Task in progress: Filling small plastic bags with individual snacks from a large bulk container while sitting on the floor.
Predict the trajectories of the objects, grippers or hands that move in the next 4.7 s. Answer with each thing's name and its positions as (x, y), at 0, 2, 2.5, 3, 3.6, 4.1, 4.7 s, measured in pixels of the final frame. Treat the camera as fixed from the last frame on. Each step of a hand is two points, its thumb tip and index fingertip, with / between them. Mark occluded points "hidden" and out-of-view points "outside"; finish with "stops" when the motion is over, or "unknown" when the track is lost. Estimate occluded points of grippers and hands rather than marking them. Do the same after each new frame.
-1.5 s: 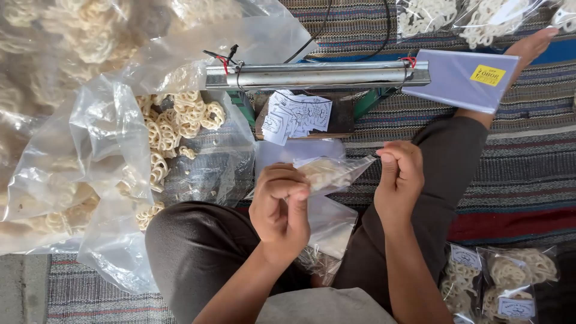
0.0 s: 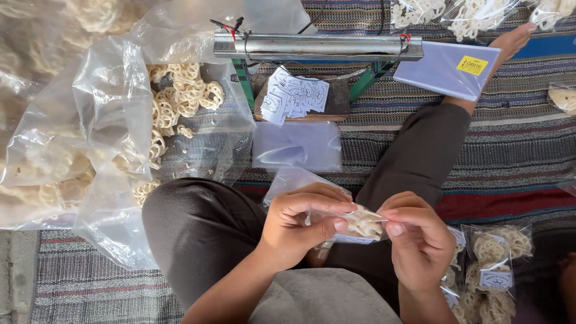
clear bag of crackers with label: (353, 225) (383, 291) (455, 297) (455, 297) hidden hidden hidden
small clear plastic bag: hidden hidden (297, 144) (332, 201) (304, 224) (233, 238) (187, 197)
left hand: (346, 223)/(349, 209) outside (321, 154)/(311, 144) (331, 188)/(333, 195) (307, 211)/(299, 191) (217, 237)/(224, 238) (178, 212)/(187, 211)
right hand: (392, 222)/(387, 216) outside/(416, 290) outside/(521, 272) (345, 209)/(362, 159) (317, 218)/(313, 212) (241, 189)/(236, 181) (177, 185)/(168, 168)

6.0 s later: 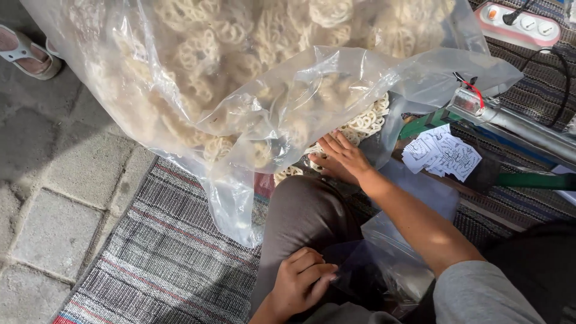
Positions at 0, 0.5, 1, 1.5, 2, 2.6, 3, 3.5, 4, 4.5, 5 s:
small clear plastic bag: (353, 268) (381, 256) (418, 257) (428, 262) (400, 257) (346, 238) (372, 256) (387, 286) (354, 264) (425, 286) outside
white lattice crackers: (320, 157) (374, 174) (426, 227) (429, 215) (398, 264) (345, 258) (367, 266) hidden hidden hidden hidden
white lattice cracker: hidden hidden hidden hidden hidden (344, 144) (396, 229) (387, 290) (358, 273) (421, 292) outside
white lattice crackers: hidden hidden hidden hidden hidden hidden hidden hidden (355, 116) (537, 264) outside
left hand: (335, 275)/(336, 269) (379, 234)/(380, 232) (417, 250)/(421, 250) (428, 255)/(435, 255) (415, 292)/(398, 206) (348, 272)/(344, 224) (376, 282)/(375, 240) (377, 320)/(388, 270) (357, 296)/(356, 245) (415, 314)/(425, 267) outside/(466, 306)
right hand: (336, 150)/(315, 146) (383, 170)/(387, 145) (439, 233)/(431, 219) (438, 226)/(460, 197) (421, 260)/(407, 251) (354, 149)/(339, 136) (394, 242)/(398, 217) (400, 269)/(382, 250) (349, 132)/(336, 115) (543, 263)/outside outside/(553, 320)

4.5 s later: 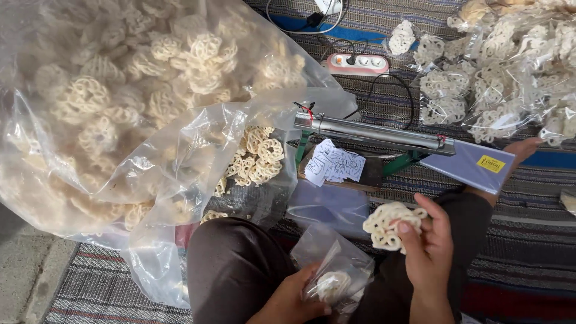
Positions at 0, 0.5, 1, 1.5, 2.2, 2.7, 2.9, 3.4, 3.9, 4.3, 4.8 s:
small clear plastic bag: (333, 279) (383, 310) (365, 300) (365, 307) (357, 301) (374, 285) (385, 280) (375, 267) (322, 272) (324, 260) (340, 260)
white lattice cracker: (331, 286) (377, 318) (363, 309) hidden hidden hidden hidden hidden hidden hidden hidden
white lattice crackers: (393, 226) (417, 282) (393, 288) (374, 306) (357, 300) (376, 286) (388, 278) (376, 268) (322, 269) (323, 255) (339, 256)
printed paper label: hidden hidden hidden hidden hidden hidden hidden hidden (349, 165) (366, 176) (379, 205)
left hand: (328, 308)/(331, 262) outside/(374, 286) outside/(370, 281) outside/(366, 286) (364, 319)/(371, 284) (365, 311)/(358, 248) (372, 294)/(377, 276) (353, 257)/(351, 229) (324, 293)/(323, 244) (326, 273)/(321, 235) (344, 279)/(337, 236)
right hand: (394, 223)/(411, 196) (426, 291)/(433, 270) (399, 290)/(388, 271) (380, 300)/(365, 291) (360, 284)/(356, 275) (398, 274)/(389, 269) (422, 287)/(420, 281) (421, 251)/(418, 255) (351, 171)/(358, 151) (373, 173)/(377, 176) (376, 209)/(378, 204)

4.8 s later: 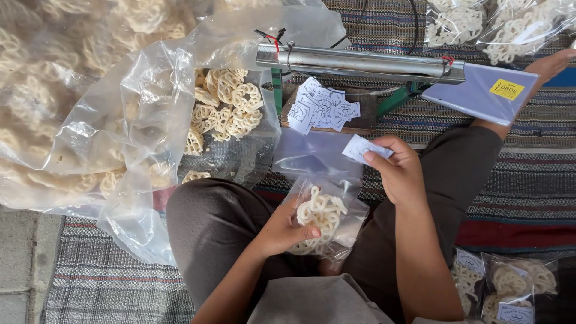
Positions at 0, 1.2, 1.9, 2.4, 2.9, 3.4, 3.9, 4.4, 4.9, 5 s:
small clear plastic bag: (322, 214) (352, 228) (352, 210) (355, 175) (362, 127) (368, 114) (369, 113) (382, 115) (371, 200) (375, 208)
printed paper label: (366, 150) (357, 239) (351, 220) (359, 182) (366, 131) (374, 116) (375, 114) (380, 126) (368, 206) (376, 219)
left hand: (325, 235)/(320, 189) (332, 243)/(334, 233) (326, 203)/(338, 197) (333, 157)/(329, 158) (327, 99)/(327, 104) (335, 83)/(337, 84) (335, 80)/(338, 83) (353, 106)/(353, 107) (338, 196)/(332, 160) (382, 244)/(349, 159)
right hand: (363, 155)/(366, 149) (396, 237)/(393, 232) (390, 203)/(380, 197) (395, 157)/(391, 159) (408, 104)/(405, 112) (418, 89)/(413, 97) (420, 87)/(415, 95) (421, 117)/(429, 110) (364, 229)/(386, 174) (368, 239)/(392, 185)

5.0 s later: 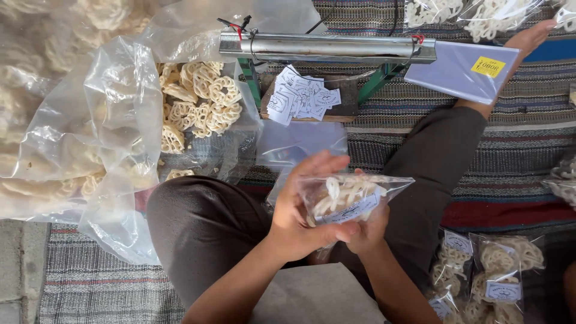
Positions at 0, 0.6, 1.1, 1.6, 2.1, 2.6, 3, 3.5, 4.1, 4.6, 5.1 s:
small clear plastic bag: (349, 198) (374, 199) (370, 283) (343, 251) (347, 234) (348, 232) (355, 227) (347, 227) (358, 242) (349, 224) (359, 236)
printed paper label: (351, 209) (375, 201) (364, 226) (349, 262) (358, 252) hidden hidden hidden hidden hidden hidden
left hand: (349, 235)/(317, 150) (356, 230)/(344, 161) outside (334, 255)/(339, 217) (348, 252)/(340, 242) (352, 287)/(324, 264) (341, 309)/(341, 294) (344, 264)/(346, 254) (330, 302)/(345, 296) (328, 257)/(326, 246) (323, 257)/(325, 256)
right hand: (347, 229)/(370, 173) (385, 219)/(394, 193) (407, 289)/(383, 258) (386, 244)/(382, 239) (384, 247)/(378, 238) (405, 274)/(405, 267) (431, 309)/(417, 284) (416, 278)/(407, 261) (432, 310)/(421, 286) (402, 266)/(408, 252) (410, 273)/(417, 261)

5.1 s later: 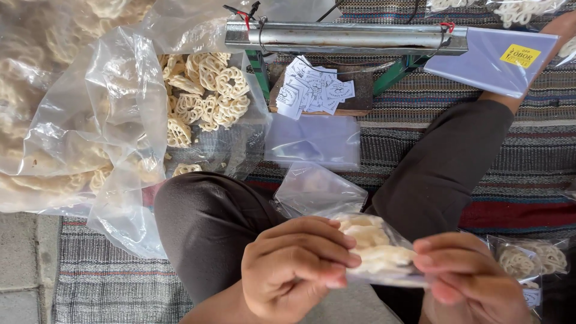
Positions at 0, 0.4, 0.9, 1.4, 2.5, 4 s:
small clear plastic bag: (376, 250) (352, 217) (333, 182) (321, 137) (322, 128) (293, 164)
printed paper label: hidden (361, 225) (327, 209) (311, 173) (314, 163) hidden
left hand: (339, 281)/(340, 278) (320, 212)/(337, 209) (306, 142)/(306, 139) (274, 71)/(275, 77) (272, 57)/(274, 63) (313, 157)/(313, 160)
right hand: (431, 289)/(439, 277) (408, 214)/(394, 208) (382, 140)/(381, 151) (363, 82)/(363, 94) (365, 66)/(368, 83) (328, 169)/(323, 160)

